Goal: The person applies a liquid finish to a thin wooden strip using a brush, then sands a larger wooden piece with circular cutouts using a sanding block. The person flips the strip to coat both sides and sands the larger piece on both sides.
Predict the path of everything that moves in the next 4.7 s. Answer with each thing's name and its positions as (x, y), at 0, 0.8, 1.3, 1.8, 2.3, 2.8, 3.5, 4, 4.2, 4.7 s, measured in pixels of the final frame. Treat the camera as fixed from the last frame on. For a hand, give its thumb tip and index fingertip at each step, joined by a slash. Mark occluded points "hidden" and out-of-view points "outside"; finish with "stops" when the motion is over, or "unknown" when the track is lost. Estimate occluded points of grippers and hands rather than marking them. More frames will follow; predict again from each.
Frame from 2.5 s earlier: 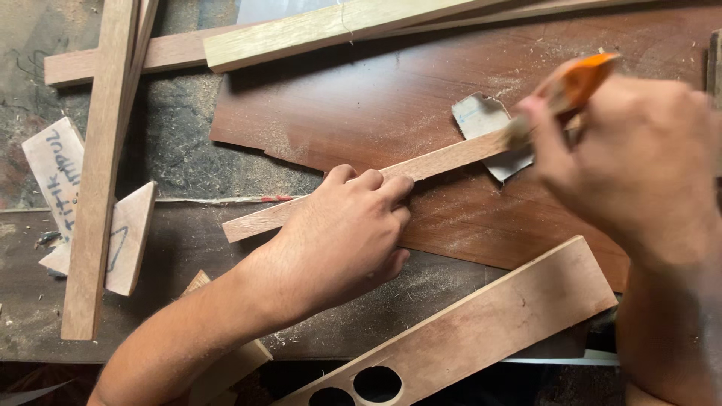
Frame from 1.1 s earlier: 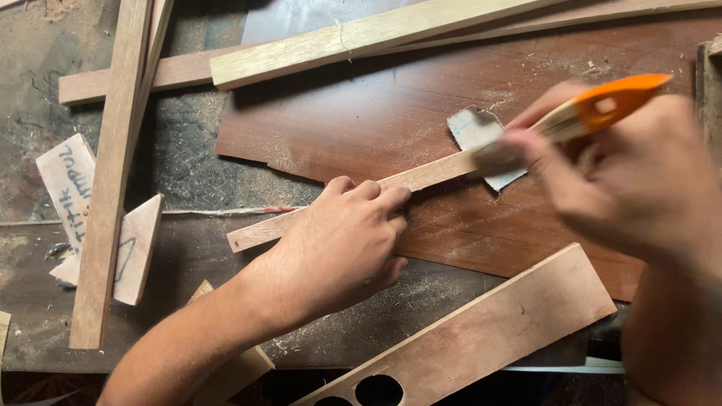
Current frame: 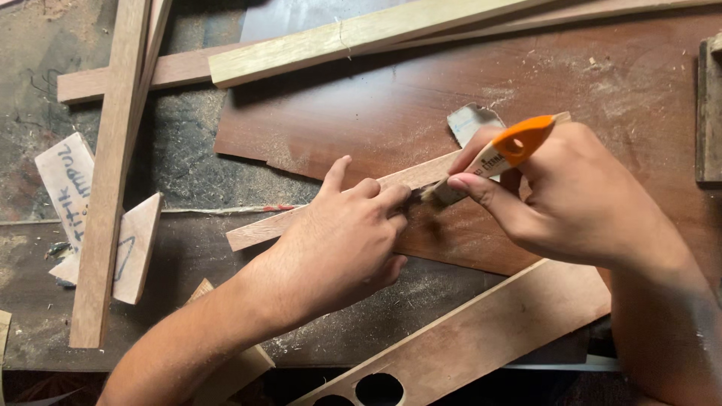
paintbrush with orange-tipped handle: (491, 161) (509, 141) (524, 142) (533, 135) (563, 119) (508, 144) (531, 167) (466, 198) (441, 217) (476, 197)
thin wooden strip: (406, 178) (405, 181) (408, 182) (431, 191) (437, 189) (436, 186) (424, 195) (407, 203) (406, 199) (411, 195)
left hand: (401, 265)/(387, 227) (390, 256)/(366, 211) (393, 253)/(362, 215) (405, 276)/(388, 242) (399, 275)/(378, 246) (376, 272)/(360, 247) (343, 245)/(323, 264) (300, 214)/(292, 240) (299, 220)/(289, 233) (284, 206)/(286, 221)
right hand: (474, 185)/(473, 179) (485, 161)/(489, 162) (487, 167)/(485, 165) (492, 159)/(494, 155) (521, 110)/(516, 128) (488, 168)/(510, 180) (466, 177)/(471, 182) (427, 218)/(430, 212) (410, 234)/(402, 227) (420, 201)/(419, 201)

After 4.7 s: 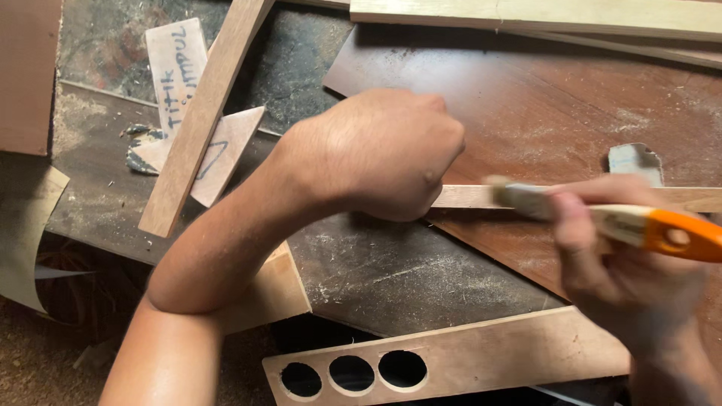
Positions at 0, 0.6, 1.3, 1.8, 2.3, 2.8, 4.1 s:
paintbrush with orange-tipped handle: (611, 220) (479, 197) (451, 189) (379, 225) (470, 200) (517, 201) (597, 198)
thin wooden strip: (547, 196) (548, 199) (561, 196) (526, 198) (586, 205) (516, 201) (509, 206)
left hand: (401, 166)/(394, 183) (405, 152)/(407, 166) (414, 144)/(418, 140) (410, 140)/(415, 141) (412, 138)/(418, 140) (412, 207)/(396, 182) (443, 270)/(443, 213)
right hand: (541, 206)/(535, 206) (450, 200)/(465, 194) (419, 198)/(427, 191) (354, 235)/(363, 224) (425, 218)/(422, 207) (469, 211)/(471, 199) (561, 224)/(562, 205)

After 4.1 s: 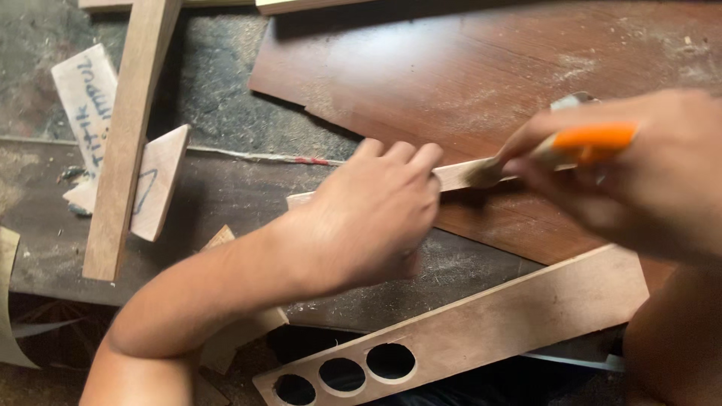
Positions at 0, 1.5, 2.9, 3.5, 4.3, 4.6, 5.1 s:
paintbrush with orange-tipped handle: (547, 152) (585, 173) (604, 119) outside outside (571, 131) (582, 129)
thin wooden strip: (465, 175) (496, 160) (474, 169) (507, 161) (512, 157) (476, 169) (471, 165)
left hand: (410, 251)/(401, 193) (407, 246)/(403, 188) (401, 246)/(381, 237) (395, 251)/(382, 232) (395, 251)/(376, 232) (400, 251)/(389, 225) (393, 230)/(368, 225)
right hand: (516, 185)/(515, 165) (514, 180)/(512, 171) (583, 133)/(590, 131) (704, 68)/outside (692, 73)/(710, 85) (541, 158)/(542, 159) (508, 118)/(524, 133)

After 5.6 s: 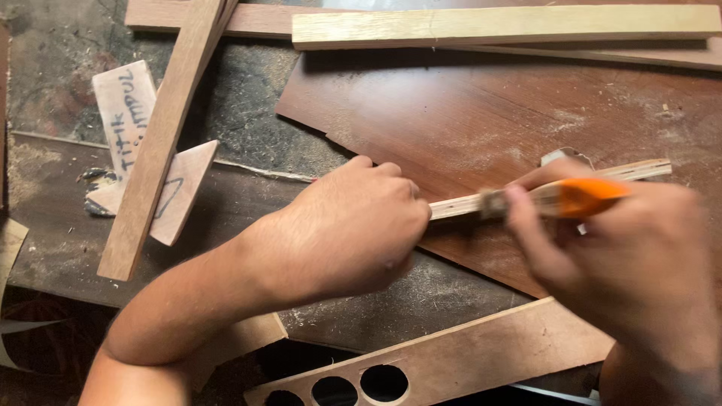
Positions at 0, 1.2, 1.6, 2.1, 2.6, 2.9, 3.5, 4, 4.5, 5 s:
paintbrush with orange-tipped handle: (549, 198) (466, 241) (462, 238) (547, 182) (548, 185) (529, 188) (621, 143) (601, 179) (595, 152) (644, 125)
thin wooden strip: (472, 204) (485, 200) (479, 201) (482, 207) (462, 190) (476, 186) (498, 184) (483, 185) (502, 180) (513, 175)
left hand: (392, 240)/(377, 236) (383, 204)/(371, 158) (376, 190)/(369, 159) (393, 228)/(383, 233) (388, 218)/(378, 221) (390, 220)/(377, 231) (394, 224)/(382, 235) (396, 221)/(376, 238) (411, 246)/(422, 228) (413, 247)/(421, 229)
right hand: (506, 209)/(510, 213) (387, 236)/(382, 210) (434, 261)/(430, 251) (512, 196)/(509, 186) (513, 186)/(506, 171) (506, 202)/(499, 189) (571, 137)/(564, 139) (553, 184)/(537, 176) (600, 161)/(602, 155) (658, 148)/(672, 177)

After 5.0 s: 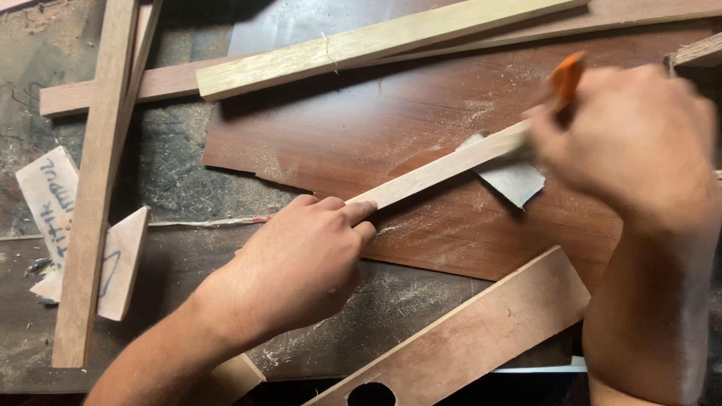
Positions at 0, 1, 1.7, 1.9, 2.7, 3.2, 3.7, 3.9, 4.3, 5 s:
paintbrush with orange-tipped handle: (551, 104) (442, 248) stops
thin wooden strip: (417, 179) (424, 179) (394, 184) (385, 181) (381, 139) (376, 138) (364, 132) stops
small piece of sandpaper: (504, 174) (504, 174) (516, 163) (485, 174) (453, 192) (406, 215) (297, 252) (257, 246) (145, 287) (72, 306)
wooden stick with pointed arrow signboard: (104, 118) (104, 118) (104, 118) (104, 118) (104, 118) (104, 118) (104, 118) (104, 118) (104, 118) (106, 96)
left hand: (349, 265)/(355, 246) (356, 236)/(362, 223) (371, 264)/(372, 243) (377, 249)/(374, 236) (352, 199)/(336, 162) (339, 234)/(329, 194) (322, 299)/(316, 279) (238, 289)/(231, 249) (197, 286)/(154, 236) (197, 249)/(191, 237)
right hand: (558, 124)/(579, 147) (488, 190)/(504, 181) (551, 161)/(558, 156) (537, 184)/(532, 176) (494, 185)/(492, 178) (454, 202)/(463, 195) (404, 218)/(400, 202) (377, 216)/(372, 203) (305, 228)/(301, 213) (266, 240)/(265, 225)

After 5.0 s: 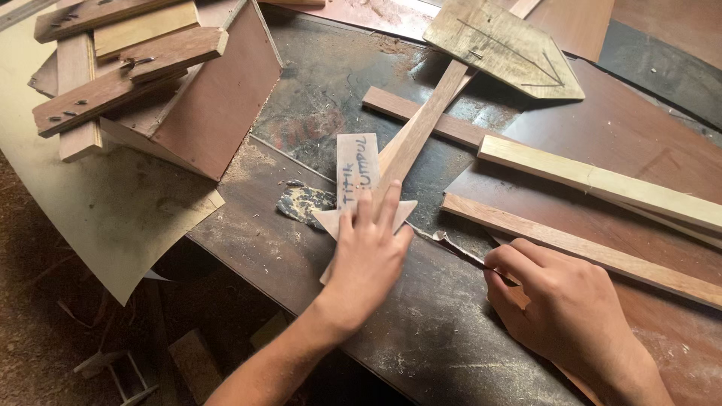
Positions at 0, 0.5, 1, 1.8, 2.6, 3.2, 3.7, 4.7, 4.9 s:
small piece of sandpaper: (469, 256) (473, 260) (495, 266) (597, 312) (572, 306) (571, 317) (588, 299) (550, 324) (555, 308)
wooden stick with pointed arrow signboard: (426, 122) (425, 125) (435, 136) (667, 231) (718, 263) (704, 268) (696, 262) (656, 273) (658, 270)
left hand: (392, 247)/(390, 235) (426, 251)/(400, 228) (417, 248)/(391, 229) (551, 372)/(525, 326) (524, 294)/(528, 296) (525, 285)/(538, 286) (537, 260)/(532, 279) (550, 263)/(543, 305) (555, 263)/(582, 259)
right hand: (488, 283)/(493, 272) (490, 289)/(497, 274) (510, 293)/(519, 281) (619, 347)/(633, 344) (588, 341)/(580, 318) (579, 335)/(562, 313) (578, 321)/(560, 302) (542, 351)/(524, 325) (539, 351)/(523, 326)

